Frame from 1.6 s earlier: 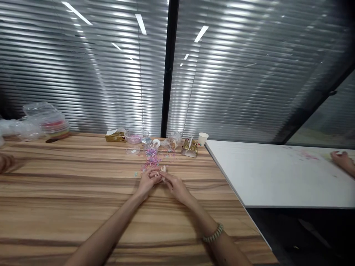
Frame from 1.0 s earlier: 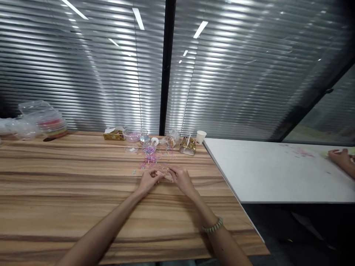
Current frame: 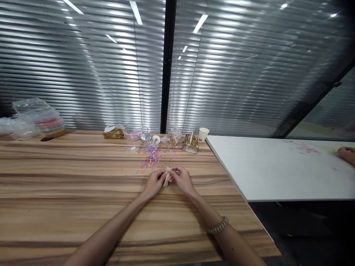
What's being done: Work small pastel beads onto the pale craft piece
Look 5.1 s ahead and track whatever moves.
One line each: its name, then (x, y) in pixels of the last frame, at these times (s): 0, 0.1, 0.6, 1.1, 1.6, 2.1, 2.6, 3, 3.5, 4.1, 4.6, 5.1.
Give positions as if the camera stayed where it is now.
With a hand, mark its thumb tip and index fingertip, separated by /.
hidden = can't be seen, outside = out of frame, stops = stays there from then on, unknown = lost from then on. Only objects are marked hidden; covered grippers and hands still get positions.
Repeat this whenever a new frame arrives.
pale craft piece: (167, 177) (168, 175) (169, 176) (180, 170) (170, 171) (171, 172) (172, 171) (172, 172) (177, 169) (174, 171) (170, 174) (170, 174)
left hand: (169, 173)/(171, 178) (170, 174)/(173, 179) (170, 178)/(169, 167) (159, 174)/(156, 180) (162, 175)/(161, 181) (165, 173)/(165, 177) (167, 175)/(165, 179) (170, 176)/(168, 179) (174, 183)/(173, 183) (166, 182)/(171, 184) (167, 179)/(169, 182) (162, 173)/(166, 174)
right hand: (168, 170)/(169, 172) (169, 170)/(171, 172) (170, 171)/(166, 174) (179, 164)/(178, 170) (168, 170)/(168, 175) (164, 175)/(164, 175) (165, 173)/(167, 174) (167, 174)/(165, 174) (173, 170)/(171, 171) (171, 171)/(169, 174) (167, 176)/(166, 179) (166, 175)/(166, 179)

